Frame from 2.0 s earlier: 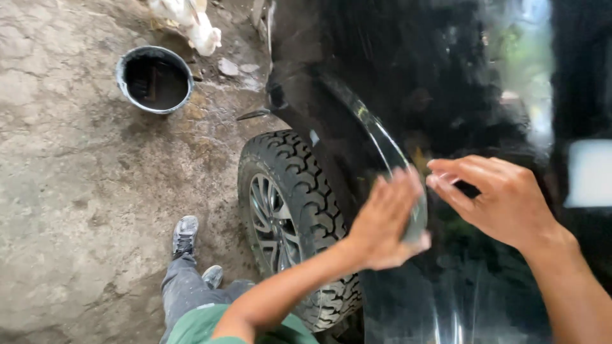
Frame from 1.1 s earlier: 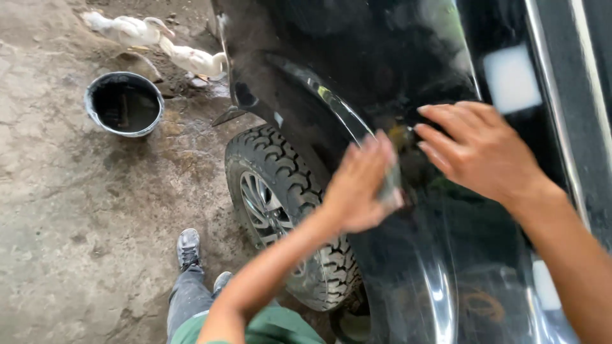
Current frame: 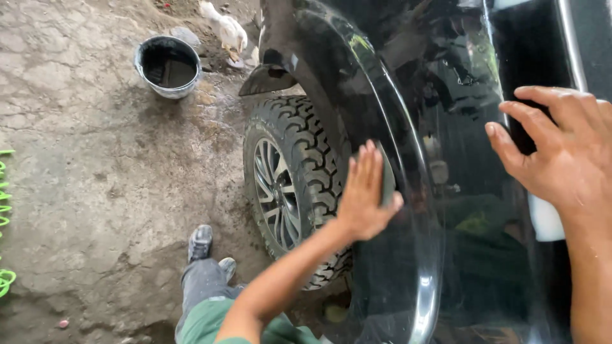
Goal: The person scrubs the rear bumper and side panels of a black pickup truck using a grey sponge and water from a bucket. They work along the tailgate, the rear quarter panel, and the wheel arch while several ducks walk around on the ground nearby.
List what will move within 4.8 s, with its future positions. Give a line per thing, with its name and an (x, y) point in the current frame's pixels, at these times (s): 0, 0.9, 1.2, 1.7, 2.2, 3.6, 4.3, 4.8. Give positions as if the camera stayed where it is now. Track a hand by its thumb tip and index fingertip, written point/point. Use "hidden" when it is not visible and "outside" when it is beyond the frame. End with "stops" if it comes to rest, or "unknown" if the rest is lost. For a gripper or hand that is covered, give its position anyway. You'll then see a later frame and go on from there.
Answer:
grey scrubbing pad: (382, 175) (350, 156) (355, 210) (340, 175) (326, 146) (382, 230) (391, 163) (403, 228)
left hand: (394, 173)/(368, 132) (367, 172)/(339, 140) (371, 208)/(339, 179) (359, 184)/(345, 163) (346, 164)/(316, 141) (394, 230)/(364, 184) (415, 199)/(386, 147) (416, 238)/(393, 185)
right hand: (500, 124)/(511, 110) (501, 143)/(517, 127) (505, 135)/(522, 119) (514, 96)/(519, 85) (512, 93)/(525, 72) (506, 98)/(514, 80) (481, 129)/(492, 110) (484, 149)/(494, 145)

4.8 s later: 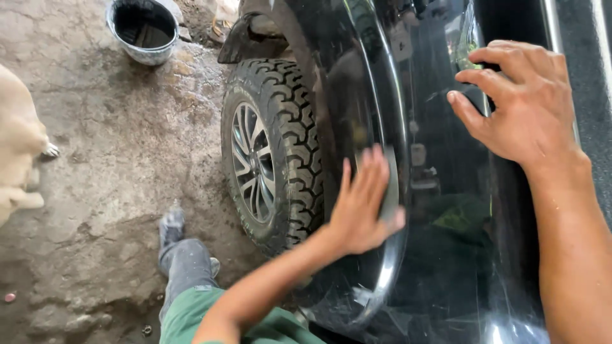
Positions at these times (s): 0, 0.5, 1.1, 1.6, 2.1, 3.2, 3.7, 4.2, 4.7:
grey scrubbing pad: (385, 182) (392, 191) (364, 70) (385, 106) (368, 191) (328, 96) (331, 151) (348, 197) (373, 158)
left hand: (398, 192)/(376, 138) (405, 204)/(391, 150) (389, 110)/(363, 66) (404, 146)/(381, 95) (384, 195)/(363, 150) (346, 129)/(323, 96) (344, 166)/(321, 134) (359, 198)/(337, 162) (382, 170)/(366, 121)
right hand: (462, 95)/(471, 90) (460, 100)/(468, 89) (459, 109)/(466, 96) (458, 109)/(467, 93) (457, 107)/(467, 98) (466, 109)/(468, 98) (459, 102)/(470, 95) stops

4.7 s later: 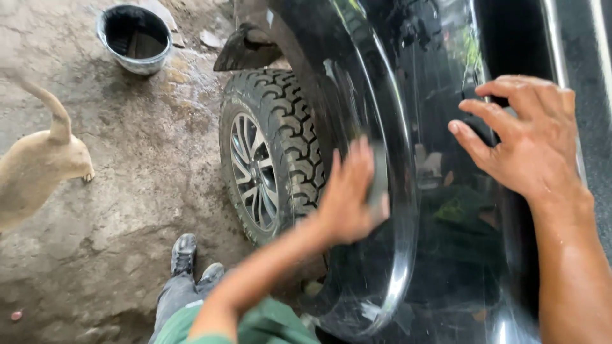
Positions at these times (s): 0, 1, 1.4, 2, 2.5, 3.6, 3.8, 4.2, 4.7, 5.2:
grey scrubbing pad: (375, 174) (369, 74) (381, 67) (412, 216) (396, 213) (405, 209) (375, 114) (383, 110) (377, 71) (359, 24)
left hand: (384, 186)/(366, 137) (388, 114)/(365, 68) (395, 109)/(377, 62) (405, 224)/(422, 187) (394, 217)/(412, 190) (402, 216)/(414, 178) (381, 155)/(394, 113) (387, 148)/(397, 106) (391, 117)/(389, 72) (379, 74)/(372, 29)
right hand: (459, 121)/(470, 112) (460, 130)/(471, 112) (463, 131)/(475, 115) (468, 136)/(482, 120) (466, 138)/(481, 122) (465, 133)/(484, 121) (465, 138)/(479, 122) (462, 138)/(475, 119) (468, 145)/(478, 126) (471, 156)/(480, 137)

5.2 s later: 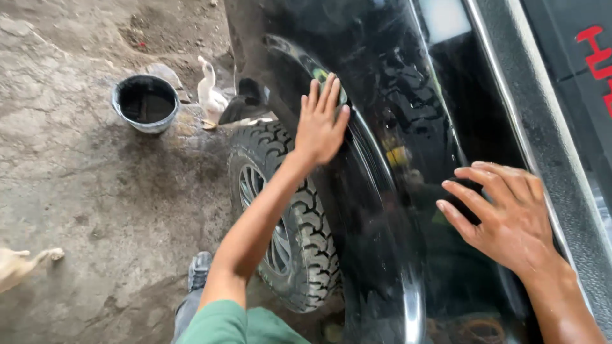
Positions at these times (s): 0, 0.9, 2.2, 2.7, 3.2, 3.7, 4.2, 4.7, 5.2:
grey scrubbing pad: (336, 97) (338, 107) (392, 180) (417, 224) (425, 154) (421, 73) (423, 116) (451, 156) (445, 126)
left hand: (358, 134)/(347, 99) (356, 137)/(339, 99) (399, 188)/(384, 141) (424, 224)/(417, 168) (433, 172)/(431, 114) (440, 122)/(432, 64) (448, 157)/(430, 103) (459, 163)/(451, 104) (451, 155)/(452, 97)
right hand: (444, 204)/(449, 188) (445, 208)/(449, 189) (451, 210)/(456, 189) (477, 185)/(484, 171) (488, 182)/(502, 162) (505, 185)/(534, 151) (498, 183)/(535, 148) (494, 188)/(530, 150) (496, 192)/(526, 154)

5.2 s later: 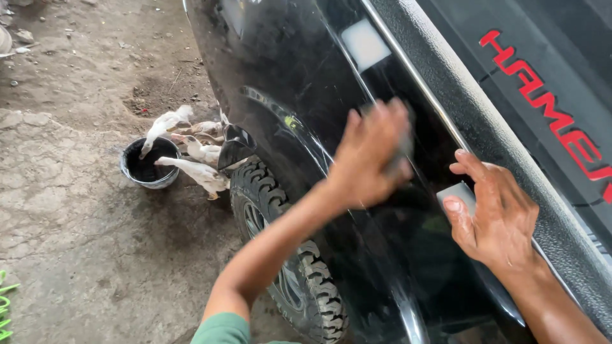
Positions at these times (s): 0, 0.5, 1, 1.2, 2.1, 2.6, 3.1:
grey scrubbing pad: (397, 136) (352, 94) (364, 125) (373, 172) (343, 145) (324, 126) (326, 137)
left hand: (407, 162)/(397, 109) (381, 124)/(354, 81) (393, 159)/(359, 119) (389, 181)/(359, 140) (361, 167)/(334, 135) (356, 161)/(328, 128) (355, 172)/(325, 138)
right hand: (446, 193)/(464, 153) (445, 193)/(461, 153) (446, 192)/(465, 149) (446, 192)/(463, 151) (439, 188)/(455, 152) (436, 189)/(453, 155) (435, 187)/(450, 152)

